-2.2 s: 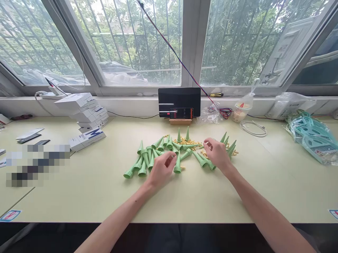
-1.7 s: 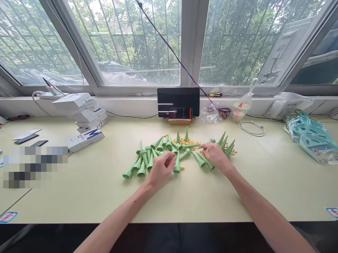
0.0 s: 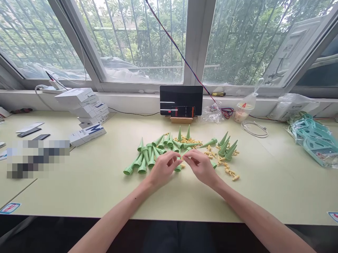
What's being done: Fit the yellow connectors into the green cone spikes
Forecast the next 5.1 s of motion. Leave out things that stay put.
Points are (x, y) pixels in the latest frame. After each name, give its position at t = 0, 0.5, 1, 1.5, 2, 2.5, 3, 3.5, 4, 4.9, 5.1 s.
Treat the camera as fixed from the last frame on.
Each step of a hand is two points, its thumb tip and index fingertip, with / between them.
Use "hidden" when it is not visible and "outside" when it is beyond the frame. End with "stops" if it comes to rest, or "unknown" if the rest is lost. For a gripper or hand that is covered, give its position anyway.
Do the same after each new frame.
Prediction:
green cone spike: (178, 167) (178, 167) (178, 167) (178, 167) (178, 167) (178, 162) (178, 162) (176, 159) (176, 157) stops
small yellow connector: (182, 159) (182, 160) (181, 159) (182, 159) (187, 153) (188, 154) (186, 156) (184, 157) stops
left hand: (181, 160)/(181, 160) (182, 161)/(180, 165) (181, 161)/(181, 166) (181, 161)/(182, 165) (178, 156)/(177, 162) (184, 165)/(182, 158) (184, 164)/(184, 163) (181, 161)/(182, 156) (180, 158)/(180, 152) stops
right hand: (185, 157)/(183, 161) (183, 159)/(183, 162) (182, 159)/(182, 161) (184, 158)/(183, 162) (188, 152)/(187, 155) (189, 152)/(187, 156) (188, 153)/(187, 158) stops

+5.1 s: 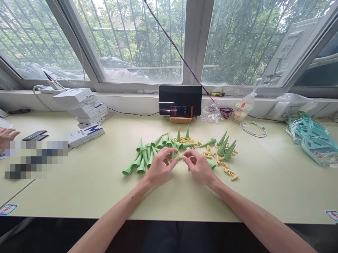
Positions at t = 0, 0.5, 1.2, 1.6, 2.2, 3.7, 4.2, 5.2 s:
right hand: (184, 157)/(184, 158) (183, 158)/(182, 159) (183, 159)/(182, 160) (183, 158)/(183, 164) (182, 160)/(182, 161) (181, 160)/(181, 160) (183, 159)/(183, 165) (182, 157)/(186, 168)

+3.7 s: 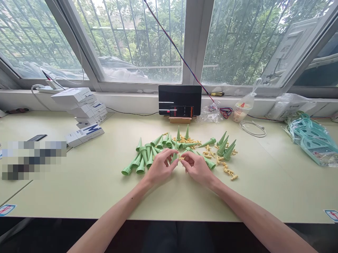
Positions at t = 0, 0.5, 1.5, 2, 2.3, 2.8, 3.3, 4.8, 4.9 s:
right hand: (181, 160)/(181, 160) (182, 159)/(183, 165) (182, 157)/(186, 168) (182, 159)/(182, 160) (183, 156)/(186, 166) (182, 159)/(182, 161) stops

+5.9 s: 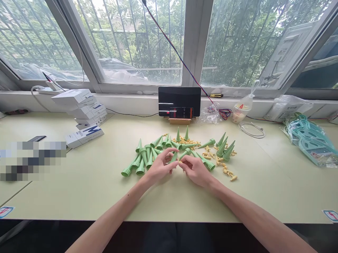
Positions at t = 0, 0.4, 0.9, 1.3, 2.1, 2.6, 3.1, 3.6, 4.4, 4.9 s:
green cone spike: (174, 159) (174, 160) (173, 160) (173, 162) (173, 163) (173, 164) (172, 164) stops

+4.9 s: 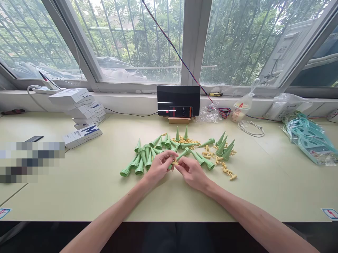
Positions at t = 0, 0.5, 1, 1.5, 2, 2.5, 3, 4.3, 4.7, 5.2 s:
green cone spike: (171, 166) (171, 166) (171, 165) (182, 162) (180, 162) (180, 159) (183, 161) (180, 168) (213, 161) (236, 157)
left hand: (177, 156)/(179, 158) (177, 156)/(178, 158) (176, 156)/(178, 159) (180, 170)/(187, 175) (179, 169)/(187, 171) (177, 166)/(185, 168) (180, 172)/(188, 173) (174, 160)/(178, 161) stops
right hand: (176, 165)/(178, 171) (176, 165)/(178, 172) (176, 165)/(178, 170) (183, 156)/(183, 161) (185, 158)/(186, 162) (189, 155)/(188, 159) (188, 154)/(188, 160) (181, 163)/(180, 167) (217, 158)/(215, 160) (240, 150)/(240, 154)

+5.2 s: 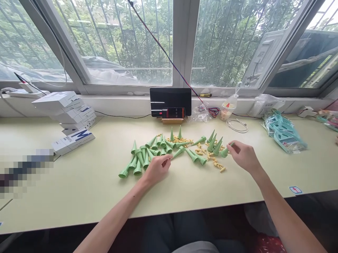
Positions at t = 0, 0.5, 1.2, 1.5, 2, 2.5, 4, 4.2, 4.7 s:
left hand: (170, 160)/(174, 161) (170, 160)/(174, 161) (170, 161)/(174, 162) (169, 160)/(173, 161) (169, 161)/(174, 162) (171, 166)/(176, 167) (175, 160)/(179, 156) (176, 161)/(178, 157) (177, 164)/(175, 158)
right hand: (228, 146)/(228, 149) (222, 147)/(224, 153) (199, 153)/(198, 153) (181, 150)/(178, 153) (182, 158)/(176, 161) (178, 157)/(177, 160) (181, 147)/(181, 148) stops

